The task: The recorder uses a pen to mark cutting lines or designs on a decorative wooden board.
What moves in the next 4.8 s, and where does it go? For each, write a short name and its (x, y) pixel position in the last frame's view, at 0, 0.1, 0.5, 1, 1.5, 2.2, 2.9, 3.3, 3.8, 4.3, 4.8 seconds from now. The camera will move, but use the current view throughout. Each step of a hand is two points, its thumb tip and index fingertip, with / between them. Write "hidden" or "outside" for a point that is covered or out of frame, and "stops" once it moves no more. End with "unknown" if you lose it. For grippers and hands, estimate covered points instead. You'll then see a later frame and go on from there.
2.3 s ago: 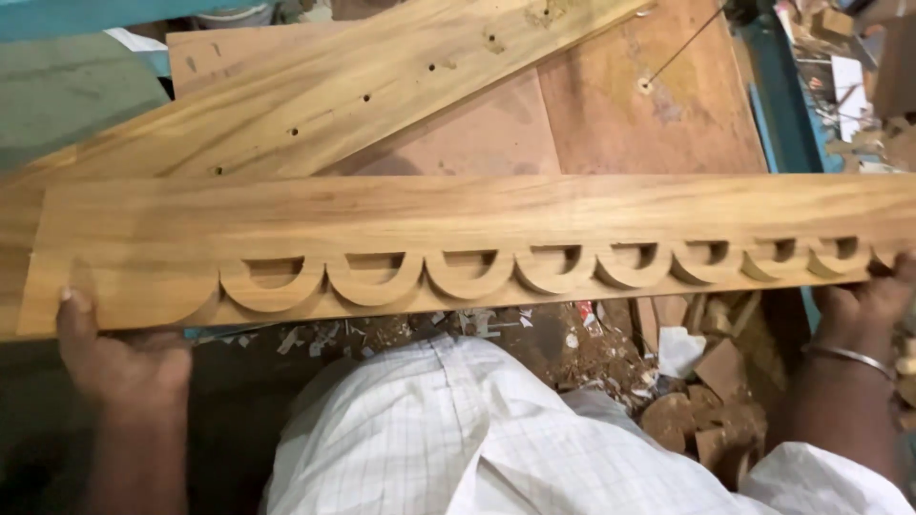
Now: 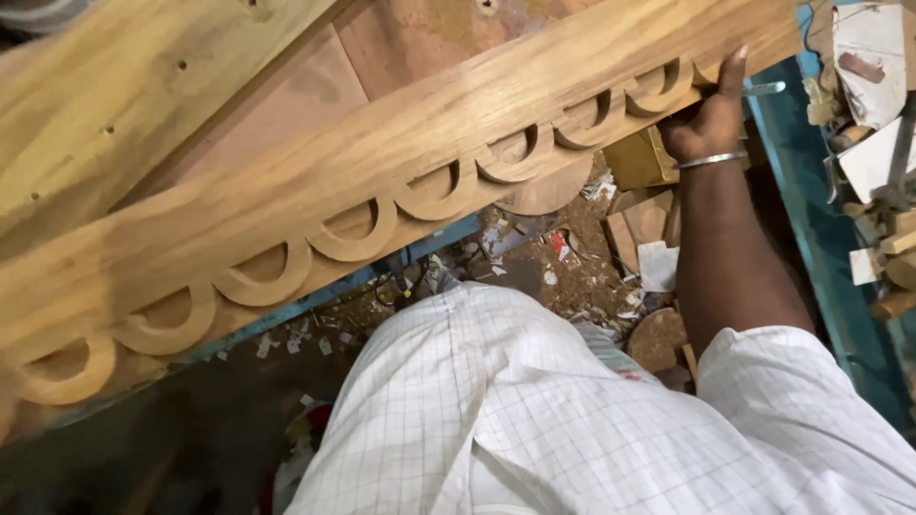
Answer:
wooden board with scalloped cutouts: (365, 175) (363, 171) (334, 157) (321, 168) (303, 169) (301, 157) (301, 155) (301, 152) stops
light blue pen: (759, 90) (761, 89) (734, 93) (709, 94) (705, 103) (653, 164) (623, 150) (628, 153) (623, 160) (697, 132) (703, 107)
right hand: (751, 52)/(697, 38) (753, 52)/(698, 35) (727, 52)/(670, 41) (708, 51)/(660, 47) (706, 62)/(668, 60) (627, 131)/(613, 128) (589, 124)/(590, 116) (595, 125)/(595, 115) (599, 125)/(596, 124) (652, 108)/(642, 114) (663, 78)/(657, 79)

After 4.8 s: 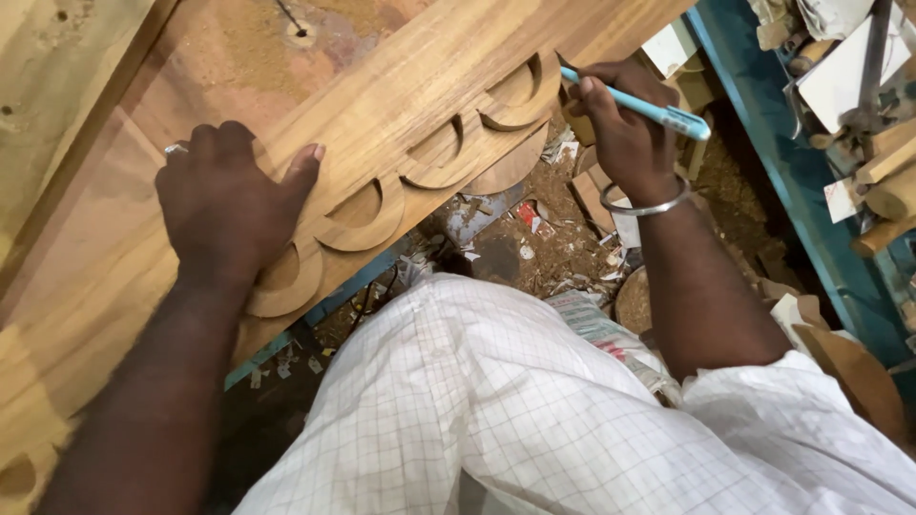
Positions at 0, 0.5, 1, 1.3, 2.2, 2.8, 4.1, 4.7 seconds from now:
wooden board with scalloped cutouts: (208, 246) (200, 253) (202, 256) (194, 263) (183, 257) (182, 255) (172, 253) (182, 247)
light blue pen: (634, 102) (589, 176) (488, 241) (460, 272) (352, 313) (356, 306) (371, 284) (351, 342)
left hand: (311, 161)/(247, 159) (306, 159)/(236, 151) (308, 160)/(237, 154) (309, 151)/(228, 141) (295, 143)/(217, 128) (289, 142)/(205, 118) (284, 139)/(203, 108) (290, 133)/(221, 122)
right hand: (584, 77)/(580, 77) (541, 142)/(539, 147) (439, 221)/(444, 208) (415, 245)/(415, 240) (306, 300)/(293, 287) (304, 290)/(303, 280) (308, 286)/(313, 278) (293, 333)/(288, 327)

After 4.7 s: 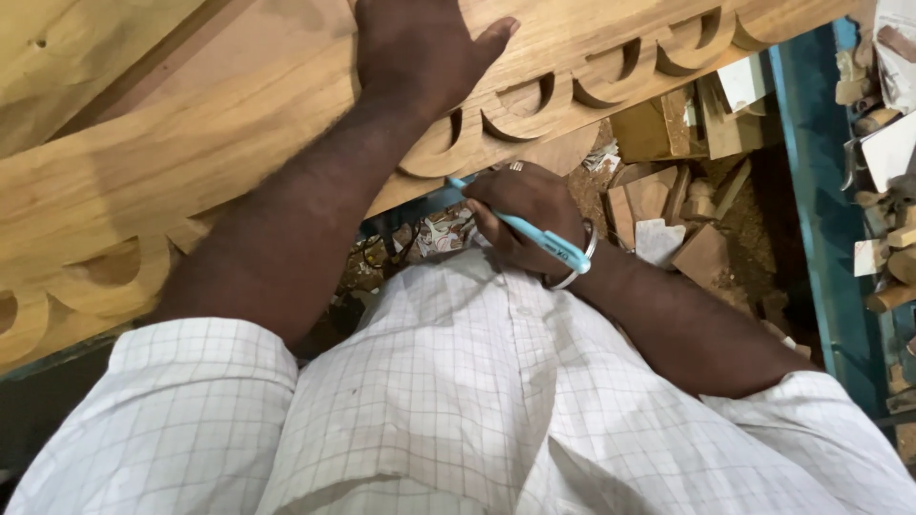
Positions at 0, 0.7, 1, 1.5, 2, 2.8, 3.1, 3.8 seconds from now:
wooden board with scalloped cutouts: (358, 107) (364, 105) (371, 107) (371, 106) (371, 103) (366, 97) (364, 99) (390, 81)
light blue pen: (520, 225) (463, 244) (448, 242) (456, 246) (484, 249) (460, 229) (504, 226) (488, 219)
left hand: (512, 30)/(445, 3) (513, 28)/outside (514, 31)/outside (513, 30)/outside (513, 28)/outside (516, 23)/outside (516, 27)/outside (421, 98)/(336, 41)
right hand: (468, 203)/(464, 196) (436, 226)/(412, 196) (416, 222)/(409, 199) (430, 227)/(420, 210) (445, 223)/(442, 212) (426, 210)/(415, 189) (453, 204)/(452, 193) (454, 201)/(448, 180)

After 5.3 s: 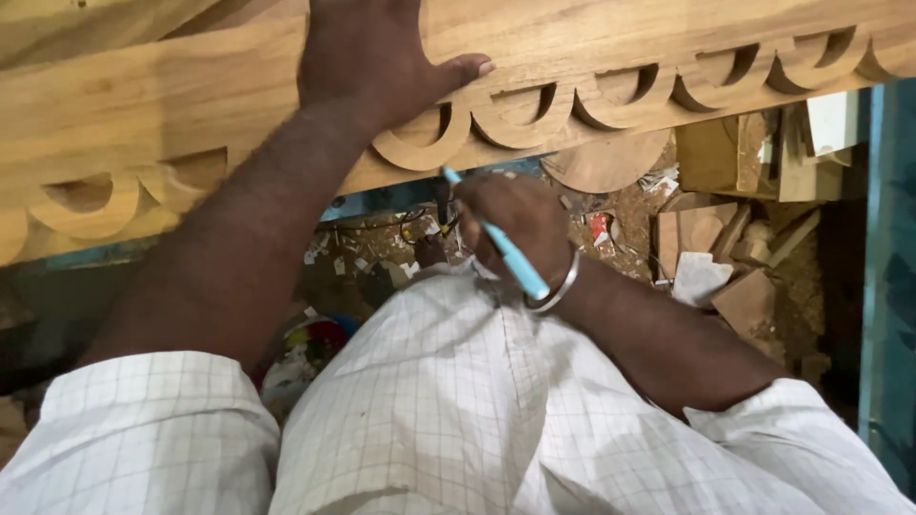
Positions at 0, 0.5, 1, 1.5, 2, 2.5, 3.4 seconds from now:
wooden board with scalloped cutouts: (458, 54) (456, 48) (468, 48) (479, 39) (482, 34) (485, 37) (495, 33)
light blue pen: (497, 236) (497, 205) (492, 217) (469, 217) (437, 206) (444, 210) (450, 199)
left hand: (484, 69)/outside (480, 61)/(397, 39) (494, 55)/(414, 28) (510, 46)/(432, 13) (511, 45)/outside (511, 48)/outside (516, 42)/(441, 6)
right hand: (469, 194)/(466, 187) (455, 187)/(449, 176) (449, 198)/(444, 180) (437, 192)/(431, 171) (412, 180)/(403, 155) (413, 181)/(404, 162) (422, 181)/(412, 155)

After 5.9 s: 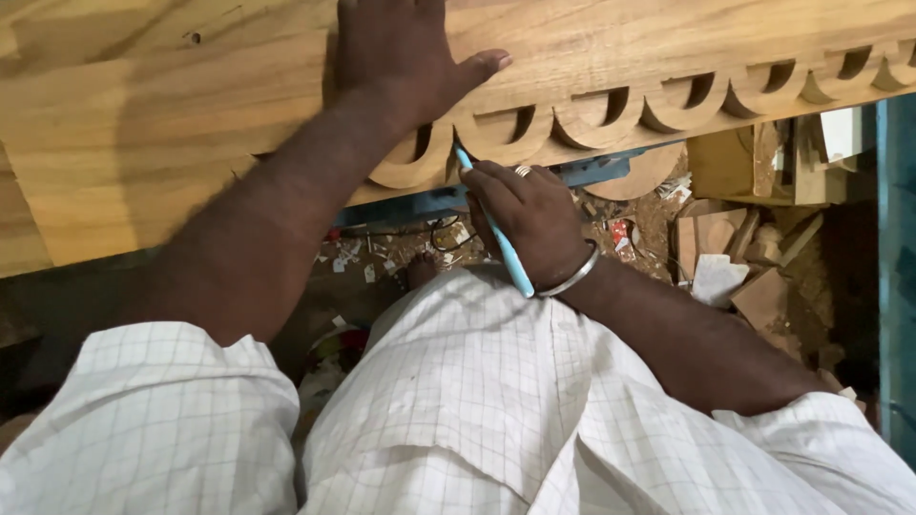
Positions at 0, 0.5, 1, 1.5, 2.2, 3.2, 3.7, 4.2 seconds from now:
wooden board with scalloped cutouts: (537, 64) (541, 62) (541, 67) (544, 60) (589, 51) (597, 40) (604, 38) (607, 37)
light blue pen: (497, 225) (502, 236) (513, 245) (492, 214) (509, 199) (492, 218) (498, 219) (485, 235)
left hand: (504, 62)/outside (507, 62)/outside (508, 66)/outside (502, 62)/outside (506, 54)/(435, 1) (518, 39)/outside (534, 35)/outside (537, 31)/outside
right hand: (476, 209)/(467, 176) (478, 210)/(476, 181) (486, 217)/(485, 192) (469, 185)/(464, 161) (480, 170)/(479, 149) (455, 193)/(453, 181) (457, 199)/(451, 181) (452, 208)/(448, 184)

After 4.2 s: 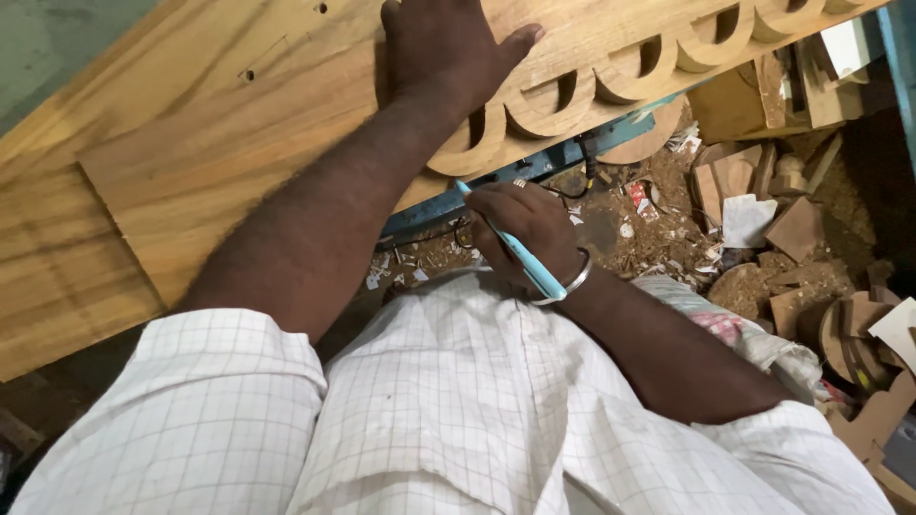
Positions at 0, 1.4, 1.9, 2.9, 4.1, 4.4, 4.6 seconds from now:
wooden board with scalloped cutouts: (608, 26) (629, 31) (627, 35) (633, 45) (564, 61) stops
light blue pen: (511, 242) (461, 244) (485, 241) (478, 245) (463, 245) (472, 238) (487, 223)
left hand: (536, 33)/outside (542, 44)/outside (540, 40)/outside (549, 41)/outside (405, 98)/(332, 56) (407, 91)/(334, 24) (405, 91)/(331, 27)
right hand: (475, 220)/(468, 198) (442, 226)/(433, 201) (449, 220)/(449, 209) (441, 244)/(433, 227) (423, 234)/(417, 221) (434, 226)/(425, 211) (435, 218)/(431, 209)

